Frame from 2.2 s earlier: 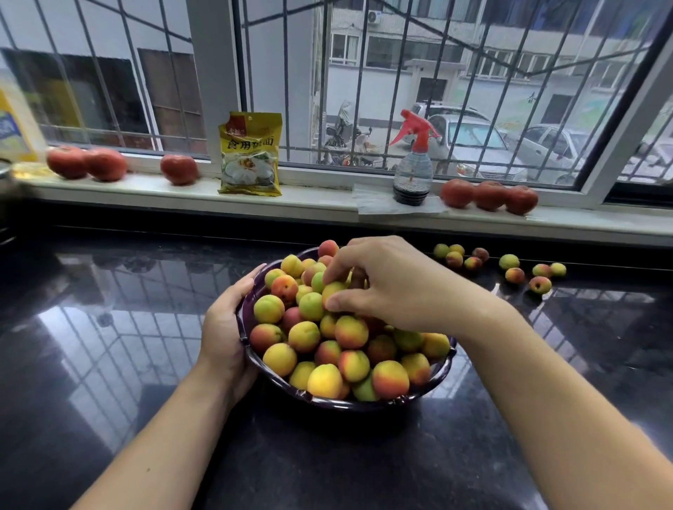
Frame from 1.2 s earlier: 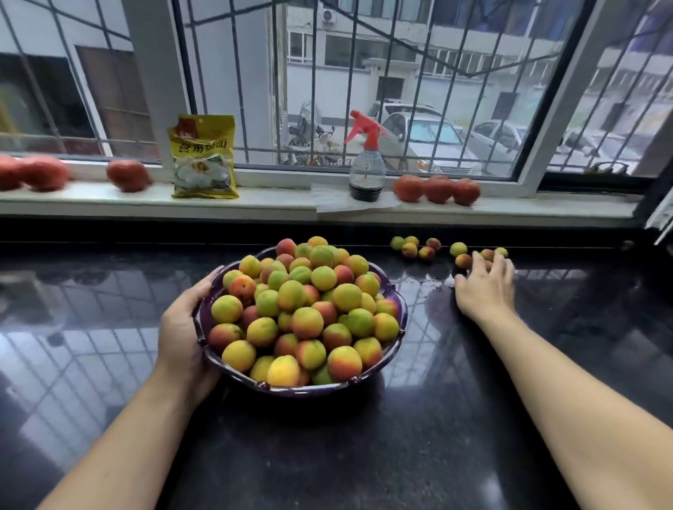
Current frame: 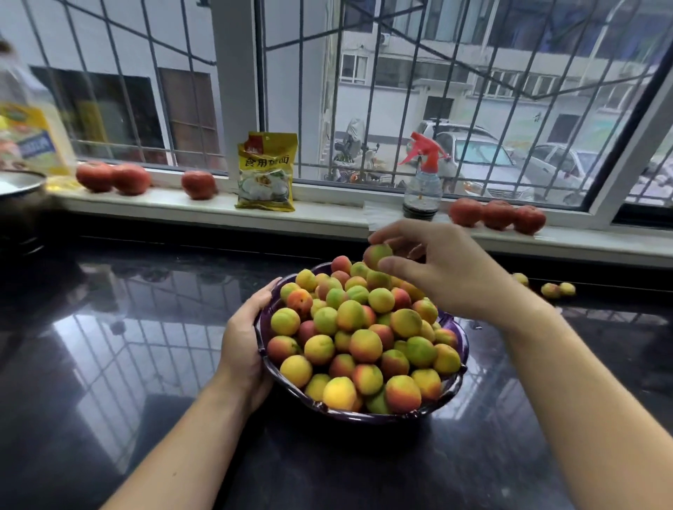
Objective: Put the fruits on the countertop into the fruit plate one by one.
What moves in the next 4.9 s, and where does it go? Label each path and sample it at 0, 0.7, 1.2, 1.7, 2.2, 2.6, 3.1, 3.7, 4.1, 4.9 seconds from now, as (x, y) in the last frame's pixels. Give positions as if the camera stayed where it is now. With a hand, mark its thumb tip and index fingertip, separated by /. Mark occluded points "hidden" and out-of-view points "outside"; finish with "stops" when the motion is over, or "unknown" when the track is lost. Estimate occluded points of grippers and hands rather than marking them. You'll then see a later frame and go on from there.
green apricot with red blush: (377, 256) (349, 275) (343, 280) stops
yellow-red apricot: hidden hidden hidden hidden (464, 283) (390, 223) (345, 259) (298, 296) stops
green and pink apricot: (450, 268) (450, 268) (450, 268) (450, 268) (450, 268) (450, 268) (450, 268) (450, 268) (452, 263) (458, 249)
purple fruit bowl: (362, 344) (362, 344) (362, 344) (362, 344) (362, 344) (358, 346) (352, 355) (357, 353) stops
left hand: (276, 289)/(305, 284) (276, 291)/(301, 285) (274, 292)/(298, 284) (275, 290)/(300, 282) (271, 294)/(294, 285) (261, 313)/(280, 297) (252, 290)/(272, 290) (270, 295)/(305, 290) (257, 292)/(284, 282) (267, 293)/(291, 282)
right hand: (376, 262)/(367, 242) (343, 266)/(330, 249) (475, 297)/(467, 284) (461, 291)/(469, 267) (457, 286)/(465, 275) (384, 234)/(375, 200) (274, 291)/(299, 286) (482, 257)/(466, 253) (448, 276)/(444, 259) (456, 250)/(451, 239)

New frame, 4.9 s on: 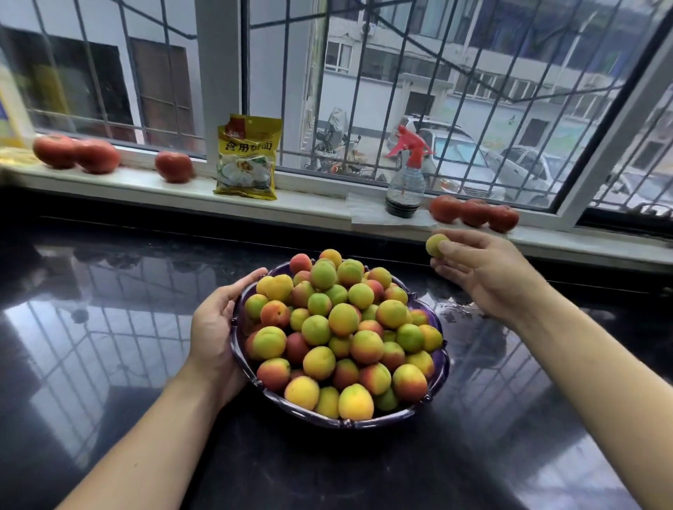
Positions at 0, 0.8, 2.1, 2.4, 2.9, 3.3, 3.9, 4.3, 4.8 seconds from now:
green and pink apricot: (437, 245) (420, 295) (421, 312) stops
yellow-orange apricot: (440, 263) (440, 263) (440, 263) (438, 262) (434, 259) (443, 242) (415, 291) stops
right hand: (436, 245)/(431, 235) (414, 297)/(411, 289) (447, 277)/(441, 267) (437, 275)/(437, 262) (429, 270)/(437, 263) (442, 245)/(433, 231) (407, 293)/(409, 289) (465, 257)/(462, 263) (482, 298)/(489, 277)

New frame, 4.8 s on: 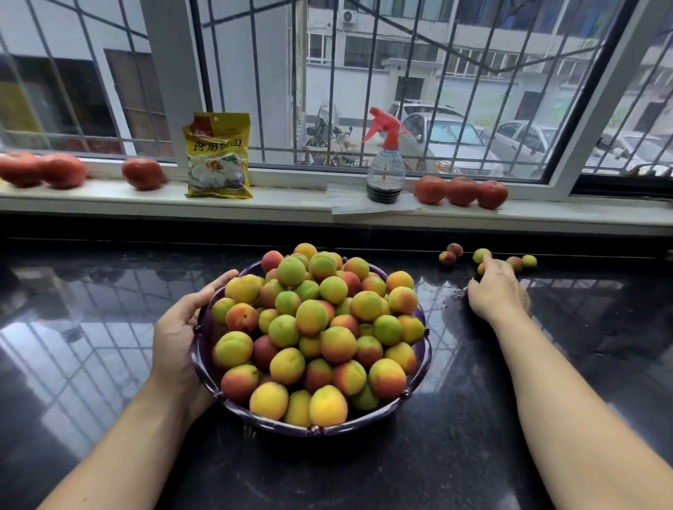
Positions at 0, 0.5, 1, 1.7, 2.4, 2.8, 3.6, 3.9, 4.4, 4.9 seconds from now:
orange apricot: (482, 269) (466, 255) (346, 292) (340, 302) stops
green-red apricot: (447, 258) (447, 258) hidden hidden hidden (445, 263) (369, 267) (368, 280) stops
right hand: (475, 279)/(481, 257) (453, 252)/(458, 247) (344, 305)/(321, 276) (336, 305)/(331, 289) (436, 263)/(442, 242) (443, 265)/(451, 259) (364, 273)/(355, 259) (366, 275)/(352, 272) (472, 246)/(460, 239) (442, 254)/(449, 245)

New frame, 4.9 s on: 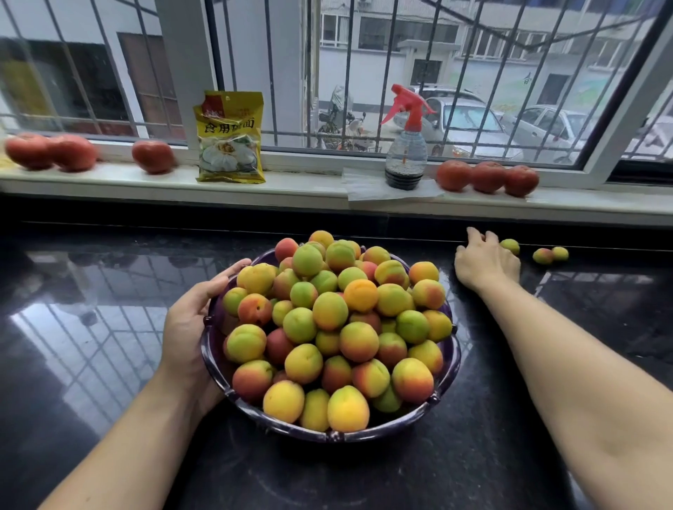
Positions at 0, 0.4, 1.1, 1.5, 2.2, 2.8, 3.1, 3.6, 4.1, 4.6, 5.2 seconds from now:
red and green apricot: (474, 242) (471, 244) (312, 278) (270, 353) stops
green apricot: (509, 247) (509, 247) (509, 247) (509, 247) (509, 247) (500, 248) (480, 248) (366, 218) (340, 242) (336, 254) (337, 254)
right hand: (465, 245)/(473, 235) (471, 247)/(478, 239) (301, 295)/(281, 248) (236, 371)/(243, 342) (472, 295)/(473, 284) (503, 257)/(504, 247) (481, 252)/(488, 236) (361, 233)/(353, 198) (341, 258)/(322, 224) (328, 262)/(314, 224) (496, 279)/(502, 262)

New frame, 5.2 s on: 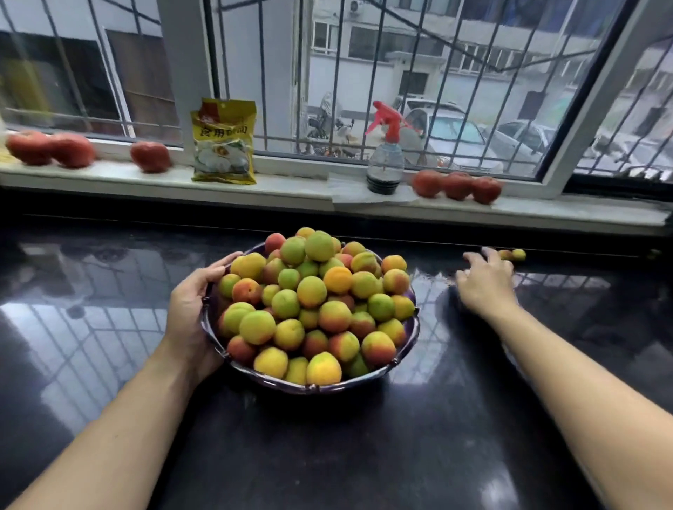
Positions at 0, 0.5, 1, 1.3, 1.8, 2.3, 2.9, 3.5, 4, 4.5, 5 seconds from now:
green apricot: (320, 246) (320, 246) (320, 246) (320, 246) (320, 246) (320, 246) (320, 246) (320, 246) (320, 246) (320, 246) (332, 232)
yellow-green blushed apricot: (505, 256) (482, 267) (394, 218) (314, 228) (255, 295) (286, 304) (286, 304) (286, 304) hidden hidden hidden
small green apricot: (518, 254) (518, 254) (518, 254) (518, 254) (518, 254) (518, 254) (518, 254) (455, 284) (329, 341) (298, 349) (299, 356)
left hand: (222, 270)/(243, 259) (224, 269)/(246, 258) (224, 267)/(246, 258) (226, 270)/(247, 260) (227, 271)/(249, 260) (262, 239)/(275, 198) (505, 362)/(490, 337) (489, 367)/(469, 356) (215, 439)/(236, 425) (221, 407)/(233, 386) (250, 246)/(263, 222)
right hand: (460, 274)/(467, 260) (486, 271)/(484, 251) (392, 216)/(387, 196) (305, 242)/(293, 217) (226, 282)/(245, 282) (494, 305)/(480, 303) (535, 271)/(526, 252) (494, 244)/(490, 239) (316, 351)/(324, 329) (287, 349)/(298, 328) (327, 233)/(323, 214)

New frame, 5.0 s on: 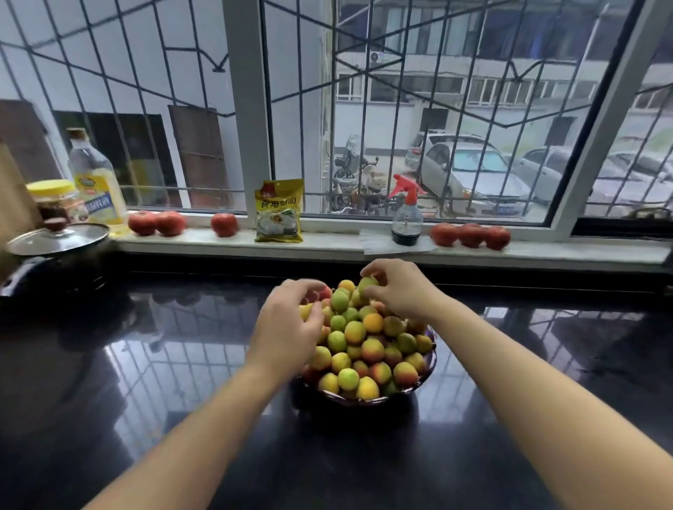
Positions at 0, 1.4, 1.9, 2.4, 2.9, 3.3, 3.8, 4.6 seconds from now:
green apricot: (368, 287) (372, 288) (370, 281) (351, 285) (338, 302) stops
left hand: (316, 302)/(323, 286) (300, 322)/(299, 307) (323, 275)/(332, 290) (289, 334)/(298, 317) (323, 287)/(326, 287) (361, 296)/(356, 277) (389, 347)/(397, 311) (376, 354)/(367, 331)
right hand: (365, 289)/(361, 274) (366, 274)/(366, 274) (364, 266)/(363, 278) (345, 288)/(341, 272) (400, 276)/(396, 269) (400, 294)/(394, 291) (417, 293)/(411, 283) (396, 316)/(396, 295)

